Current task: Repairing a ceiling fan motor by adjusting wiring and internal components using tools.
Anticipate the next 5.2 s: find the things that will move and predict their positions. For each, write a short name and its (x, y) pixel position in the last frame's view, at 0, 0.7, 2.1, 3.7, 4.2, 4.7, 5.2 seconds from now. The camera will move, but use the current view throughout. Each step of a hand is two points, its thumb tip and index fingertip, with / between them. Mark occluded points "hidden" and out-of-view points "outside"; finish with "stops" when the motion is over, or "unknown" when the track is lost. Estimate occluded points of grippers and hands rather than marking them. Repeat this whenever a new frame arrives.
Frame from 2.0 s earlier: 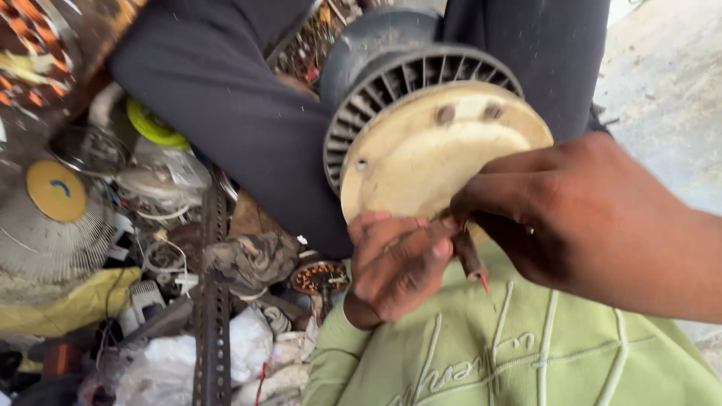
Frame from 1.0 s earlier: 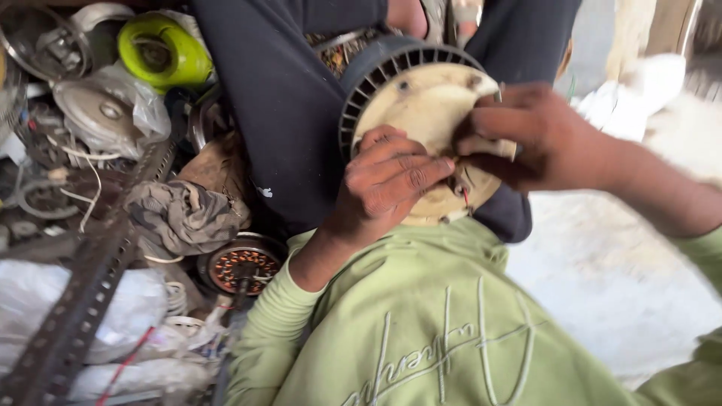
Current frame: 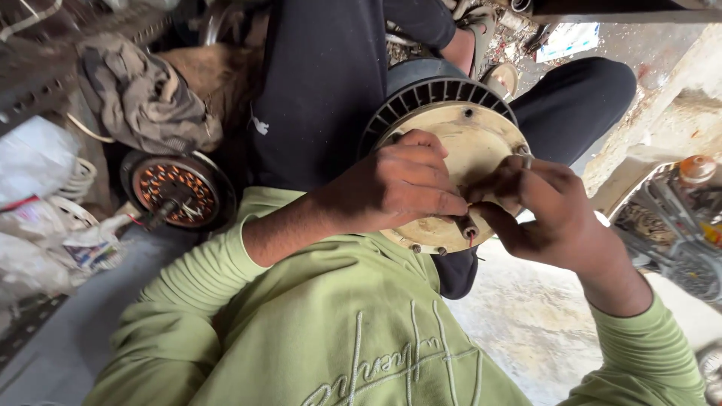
cream ceiling fan motor: (457, 164) (449, 156) (468, 135) (479, 136) (472, 130) stops
blue-handled screwdriver: hidden hidden hidden hidden (497, 206) (526, 200) (499, 218)
left hand: (447, 211)/(465, 207) (452, 199)/(467, 196) (447, 174)/(475, 167) (440, 174)/(506, 143) (429, 178)/(488, 104) (425, 187)/(482, 118) (427, 185)/(488, 132)
right hand: (474, 208)/(507, 203) (482, 206)/(501, 204) (445, 200)/(475, 188) unknown

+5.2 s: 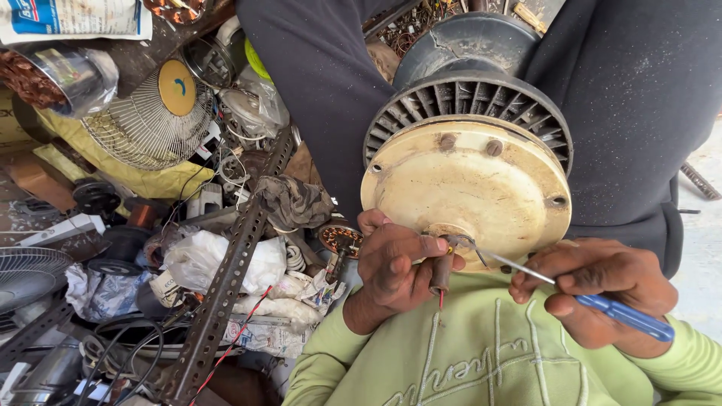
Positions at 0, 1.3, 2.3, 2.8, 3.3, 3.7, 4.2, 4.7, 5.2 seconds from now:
blue-handled screwdriver: (578, 294) (584, 302) (574, 307) (584, 317) (598, 325) (601, 325) (614, 329) (605, 344) (608, 342)
left hand: (461, 256)/(400, 259) (461, 260)/(412, 252) (458, 254)/(404, 236) (455, 252)/(403, 233) (454, 250)/(394, 237) (454, 248)/(396, 240) (467, 258)/(408, 248) (465, 260)/(401, 264) (455, 256)/(392, 265)
right hand: (555, 302)/(574, 278) (555, 296)/(570, 279) (535, 305)/(571, 302) (532, 325)/(560, 301) (517, 299)/(516, 279) (520, 302)/(518, 283) (532, 312)/(521, 286) (528, 319)/(527, 297) (532, 323)/(526, 298)

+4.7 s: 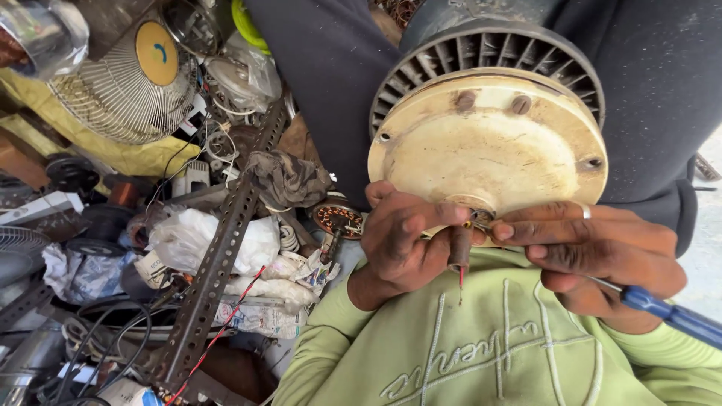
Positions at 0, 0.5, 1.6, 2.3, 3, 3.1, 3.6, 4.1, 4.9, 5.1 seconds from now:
cream ceiling fan motor: (487, 156) (489, 153) (483, 158) (492, 172) (494, 169) (498, 170) (486, 170) (479, 175) stops
blue-handled screwdriver: (627, 294) (630, 292) (632, 284) (662, 274) (651, 285) (656, 291) (630, 320) (651, 303) (643, 299) (634, 312)
left hand: (471, 224)/(413, 213) (461, 220)/(405, 214) (471, 219)/(423, 231) (484, 235)/(426, 239) (479, 231)/(427, 243) (475, 227)/(428, 243) (466, 216)/(433, 232) (464, 225)/(435, 238) (479, 234)/(434, 240) (463, 221)/(434, 236)
right hand: (545, 273)/(540, 254) (550, 277)/(540, 254) (544, 277)/(531, 250) (560, 255)/(553, 246) (554, 257)/(547, 248) (554, 265)/(548, 253) (528, 295)/(532, 266) (552, 291)/(538, 262) (542, 279)/(538, 264) (538, 277)/(534, 257)

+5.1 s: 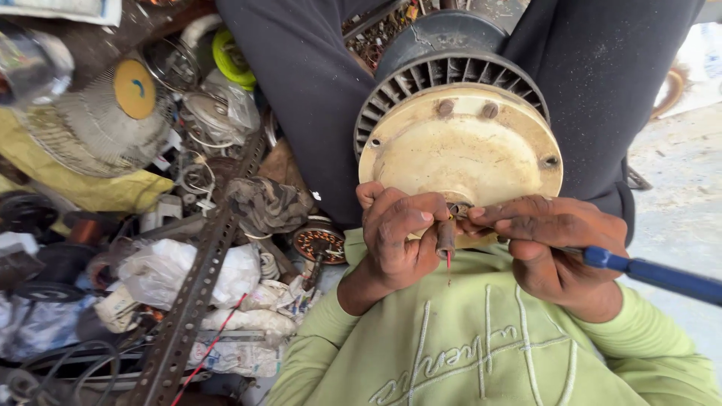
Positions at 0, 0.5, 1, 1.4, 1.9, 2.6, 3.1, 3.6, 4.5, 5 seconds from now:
cream ceiling fan motor: (460, 164) (458, 170) (470, 167) (469, 167) (477, 173) (468, 168) (459, 177) (419, 213) (389, 258) (397, 250)
blue-handled screwdriver: (589, 256) (585, 311) (603, 290) (602, 292) (633, 260) (603, 284) (578, 281) outside outside (554, 396)
left hand: (446, 208)/(425, 213) (462, 221)/(440, 222) (463, 215)/(422, 217) (463, 215)/(439, 227) (455, 214)/(434, 234) (465, 221)/(439, 230) (459, 215)/(431, 226) (466, 284)/(432, 278) (415, 305)/(416, 288) (434, 300)/(432, 281)
right hand: (513, 238)/(508, 227) (530, 283)/(522, 255) (521, 257)/(526, 248) (523, 267)/(519, 246) (558, 253)/(540, 236) (528, 265)/(524, 241) (504, 273)/(503, 252) outside/(692, 128) (456, 369)/(487, 344) (488, 337)/(483, 315)

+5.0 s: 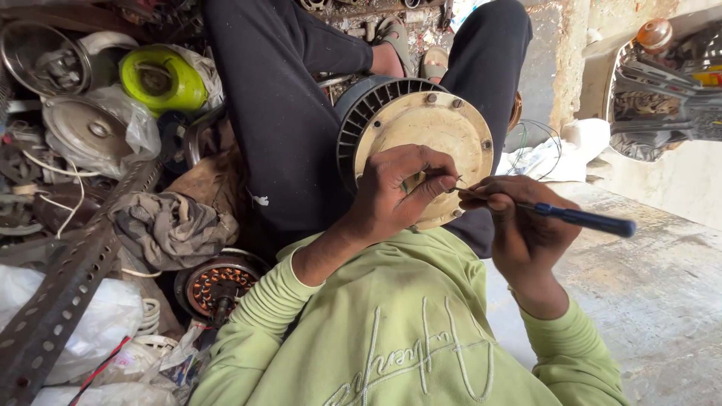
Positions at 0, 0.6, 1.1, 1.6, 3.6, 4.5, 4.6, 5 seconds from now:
cream ceiling fan motor: (425, 153) (430, 149) (425, 150) (431, 147) (455, 103) (457, 126) (456, 127) (461, 123)
blue-handled screwdriver: (538, 209) (534, 239) (575, 257) (539, 185) hidden hidden hidden hidden
left hand: (455, 182)/(449, 174) (447, 183)/(454, 169) (442, 185)/(449, 163) (441, 184)/(444, 169) (472, 168)/(465, 155) (471, 181)/(472, 178) (472, 181)/(471, 182) (490, 183)/(471, 176)
right hand: (495, 191)/(484, 189) (493, 210)/(491, 202) (534, 212)/(534, 215) (508, 189)/(495, 183) unknown

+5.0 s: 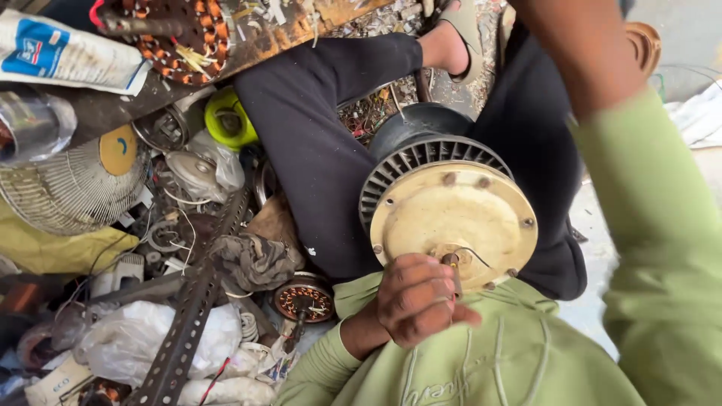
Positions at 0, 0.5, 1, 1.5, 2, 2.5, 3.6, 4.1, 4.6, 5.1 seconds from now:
cream ceiling fan motor: (453, 224) (454, 207) (450, 198) (446, 195) (446, 200) (447, 195) (452, 193) (461, 198) (439, 229) (404, 251)
blue-handled screwdriver: hidden hidden (553, 296) (550, 280) (560, 260) (556, 274) (556, 255) (562, 224) (562, 216) (544, 220)
left hand: (476, 310)/(450, 304) (463, 283)/(455, 276) (459, 277)/(442, 266) (457, 275)/(443, 265) (454, 275)/(440, 269) (456, 277)/(443, 266) (460, 283)/(426, 276) (469, 283)/(431, 273) (458, 298)/(445, 297) (439, 307)/(433, 299)

